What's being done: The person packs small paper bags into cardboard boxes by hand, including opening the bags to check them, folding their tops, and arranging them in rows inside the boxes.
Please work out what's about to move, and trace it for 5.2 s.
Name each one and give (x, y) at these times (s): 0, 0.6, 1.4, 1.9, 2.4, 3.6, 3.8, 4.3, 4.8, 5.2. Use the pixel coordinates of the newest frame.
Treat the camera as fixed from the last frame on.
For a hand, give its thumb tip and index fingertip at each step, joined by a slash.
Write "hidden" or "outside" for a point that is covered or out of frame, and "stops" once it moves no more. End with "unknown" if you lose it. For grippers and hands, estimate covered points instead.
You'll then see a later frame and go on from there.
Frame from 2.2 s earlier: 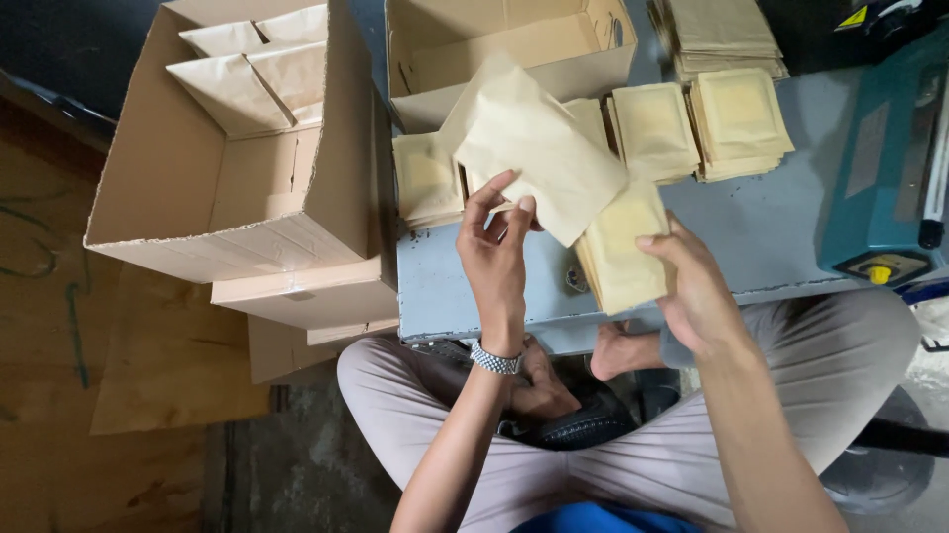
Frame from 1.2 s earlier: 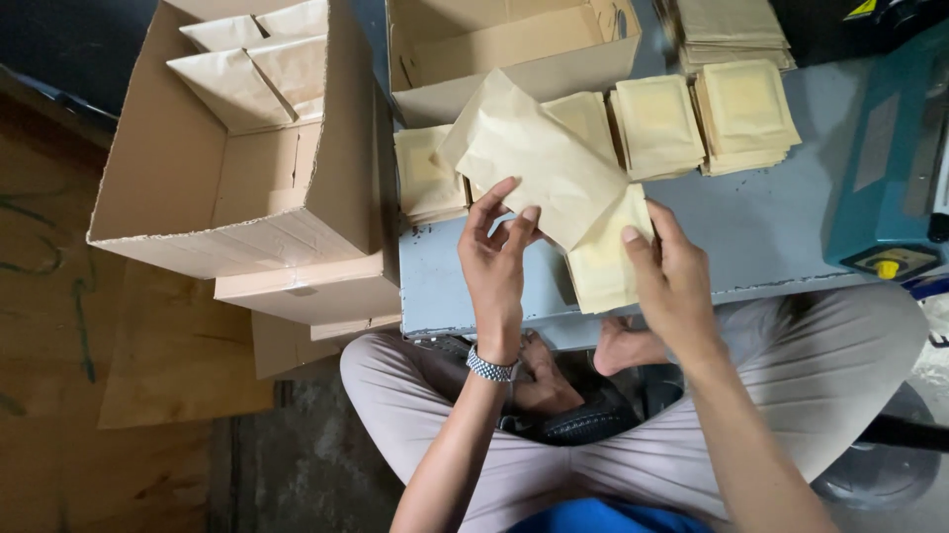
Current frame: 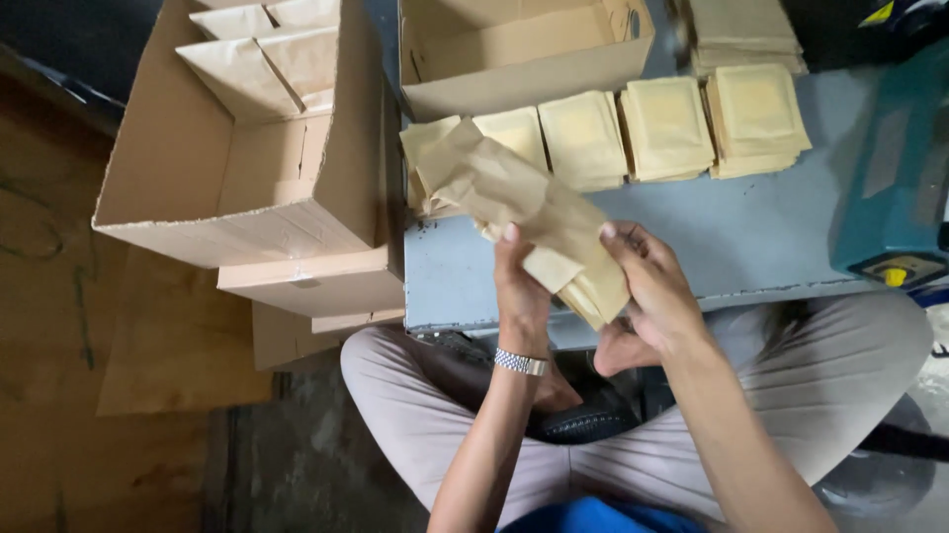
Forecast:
brown paper bag: (526, 215) (584, 203) (589, 225) (584, 231) (651, 191) (535, 246) (540, 228) (542, 230) (538, 210) (545, 210)
stack of tan sachets: (590, 301) hidden hidden hidden hidden hidden (556, 234) hidden hidden hidden
left hand: (502, 229)/(517, 212) (590, 261)/(569, 212) (537, 247)/(570, 237) (493, 243)/(543, 215) (484, 247)/(535, 208) (498, 298)/(547, 303) (546, 296)/(508, 268) (525, 252)/(503, 235) (502, 221)/(475, 205) (513, 227)/(471, 197)
right hand: (610, 234)/(599, 237) (642, 255)/(625, 243) (614, 256)/(591, 254) (628, 312)/(617, 313) (604, 330)/(599, 330) (566, 221)/(552, 232) (552, 165)/(527, 151) (585, 237)/(587, 212) (569, 214)/(594, 196) (582, 206)/(615, 171)

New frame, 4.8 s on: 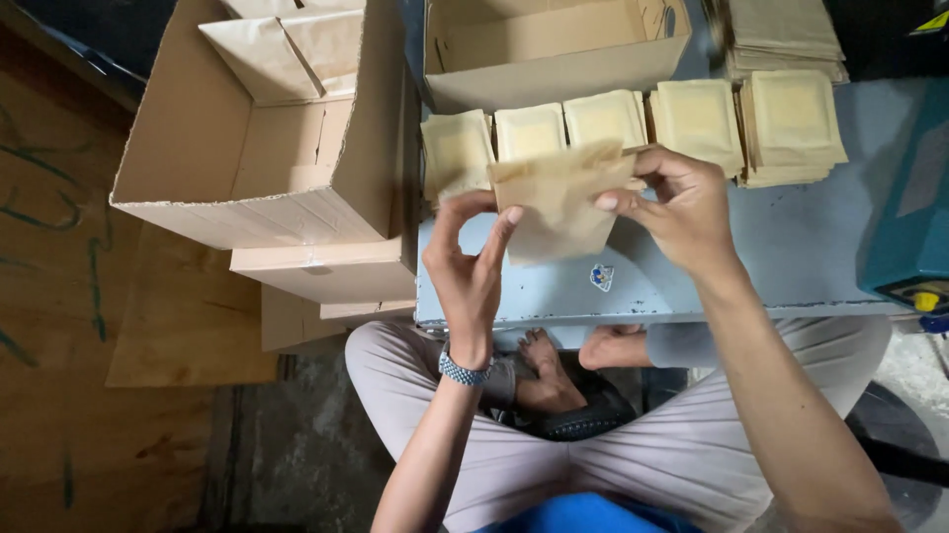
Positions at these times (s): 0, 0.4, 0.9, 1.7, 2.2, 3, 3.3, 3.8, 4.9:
brown paper bag: (560, 204) (563, 205) (572, 204) (554, 209) (546, 210) (548, 249) (547, 246) (500, 229) (248, 95)
left hand: (524, 215)/(497, 197) (534, 221)/(493, 188) (539, 217)/(491, 182) (538, 220)/(535, 212) (517, 217)/(516, 206) (539, 257)/(516, 234) (516, 260)/(509, 239) (474, 245)/(472, 231) (235, 104)/(241, 95)
right hand: (592, 210)/(619, 192) (605, 203)/(642, 168) (594, 207)/(629, 169) (596, 208)/(630, 189) (598, 202)/(635, 200) (587, 246)/(587, 221) (606, 243)/(608, 220) (603, 242)/(602, 221) (306, 67)/(304, 64)

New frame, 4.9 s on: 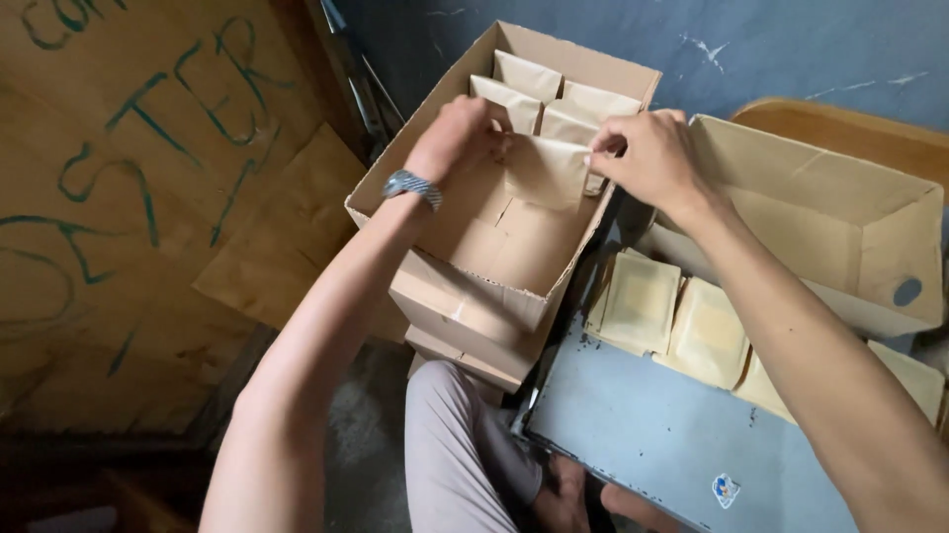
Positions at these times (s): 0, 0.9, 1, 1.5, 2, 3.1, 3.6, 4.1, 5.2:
brown paper bag: (546, 172) (556, 182) (554, 178) (581, 153) stops
brown paper bag: hidden hidden hidden hidden hidden outside outside (731, 425) (739, 454)
left hand: (499, 141)/(508, 136) (512, 197)/(521, 195) (511, 214)/(531, 204) (511, 220)/(540, 208) (537, 161)/(549, 146) (616, 388)/(631, 367) (630, 375)/(646, 364) (661, 411)/(655, 375) (654, 423)/(663, 411)
right hand: (594, 156)/(593, 151) (590, 176)/(607, 170) (585, 182)/(603, 170) (609, 157)/(616, 140) (767, 205)/(778, 193) outside (935, 418)/(947, 410) (744, 494)/(754, 489) (759, 492)/(749, 478)

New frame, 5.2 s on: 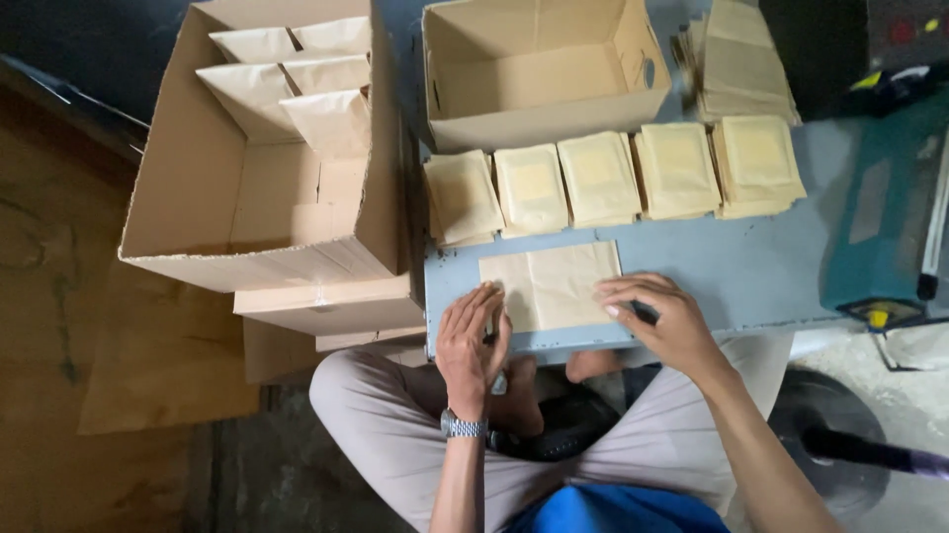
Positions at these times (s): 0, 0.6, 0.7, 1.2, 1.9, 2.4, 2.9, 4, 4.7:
brown paper bag: (550, 286) (547, 270) (545, 271) (528, 260) stops
stack of tan sachets: (463, 197) (463, 197) (463, 197) (463, 197) (448, 198) (456, 214) (567, 269) (578, 288) (540, 241)
left hand: (505, 305)/(506, 291) (489, 301)/(487, 280) (488, 300)/(484, 278) (454, 261)/(461, 255) (458, 241)/(458, 234) (472, 255)/(463, 252) (558, 293)/(531, 272) (557, 307)/(549, 281) (506, 211)/(544, 229)
right hand: (611, 305)/(602, 300) (635, 281)/(624, 273) (636, 274)/(628, 267) (467, 185)/(450, 150) (452, 205)/(448, 168) (476, 232)/(464, 200) (575, 294)/(578, 255) (593, 303)/(596, 266) (552, 272)/(555, 240)

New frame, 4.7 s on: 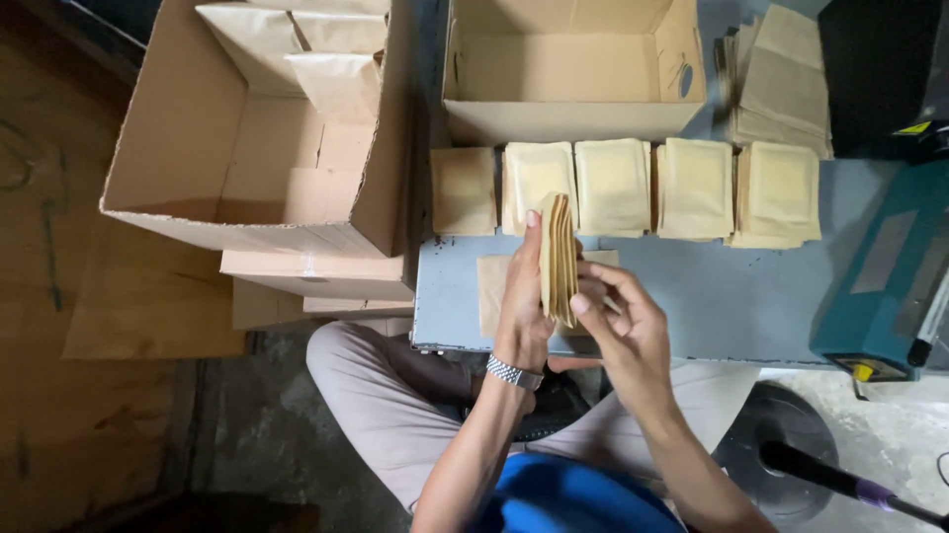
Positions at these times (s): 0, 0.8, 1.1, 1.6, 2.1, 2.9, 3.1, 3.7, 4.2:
stack of tan sachets: (558, 259) (549, 258) (547, 256) (544, 258) (544, 263) (477, 292) (469, 293) (441, 303) (437, 314)
single tan sachet: hidden hidden hidden hidden hidden hidden (493, 280) (514, 254) (466, 190)
left hand: (525, 216)/(562, 239) (515, 217)/(552, 242) (514, 217)/(551, 240) (511, 221)/(550, 239) (508, 225)/(548, 243) (440, 265)/(469, 257) (421, 274)/(450, 259) (384, 286)/(424, 298) (380, 294)/(419, 311)
right hand: (568, 302)/(575, 264) (561, 294)/(569, 265) (560, 295)/(569, 261) (550, 298)/(563, 262) (549, 297)/(559, 261) (516, 312)/(519, 268) (516, 306)/(535, 274) (545, 270)/(560, 246) (496, 209)/(494, 190)

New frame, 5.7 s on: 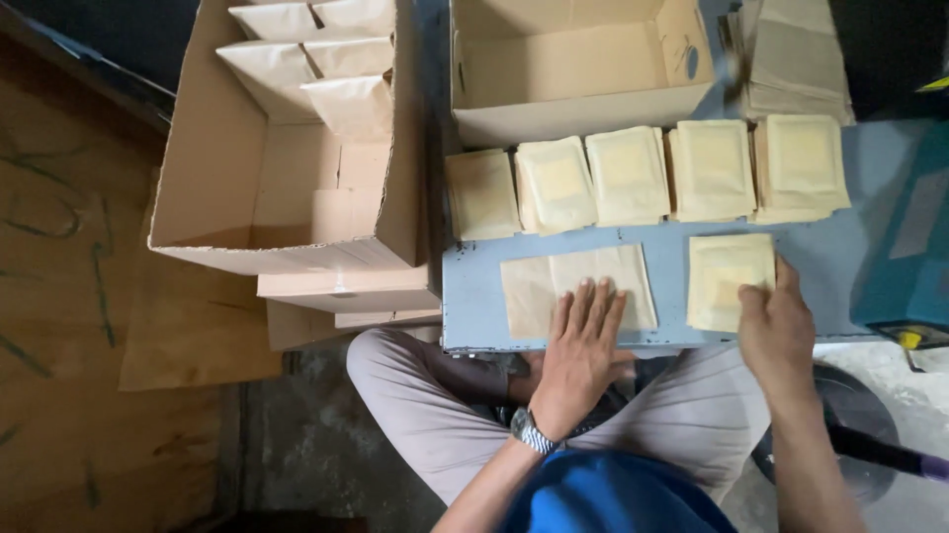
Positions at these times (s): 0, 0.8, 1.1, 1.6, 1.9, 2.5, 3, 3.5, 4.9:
brown paper bag: (577, 290) (590, 286) (594, 278) (597, 260) (594, 255) (609, 286) (613, 285) (633, 264) (533, 215)
stack of tan sachets: (730, 280) (734, 281) (734, 281) (734, 281) (734, 281) (734, 281) (734, 281) (734, 281) (697, 270)
left hand: (642, 372)/(621, 290) (558, 291)/(455, 259) (562, 290)/(489, 235) (537, 269)/(521, 274) (539, 273)/(522, 274) (533, 261)/(519, 259) (530, 234)/(517, 228) (559, 241)/(541, 213) (481, 212)/(506, 192)
right hand: (752, 295)/(774, 257) (630, 302)/(629, 284) (639, 288)/(669, 264) (668, 265)/(680, 257) (664, 267)/(678, 261) (675, 300)/(638, 274) (649, 295)/(624, 269) (615, 315)/(597, 293) (689, 291)/(732, 261)

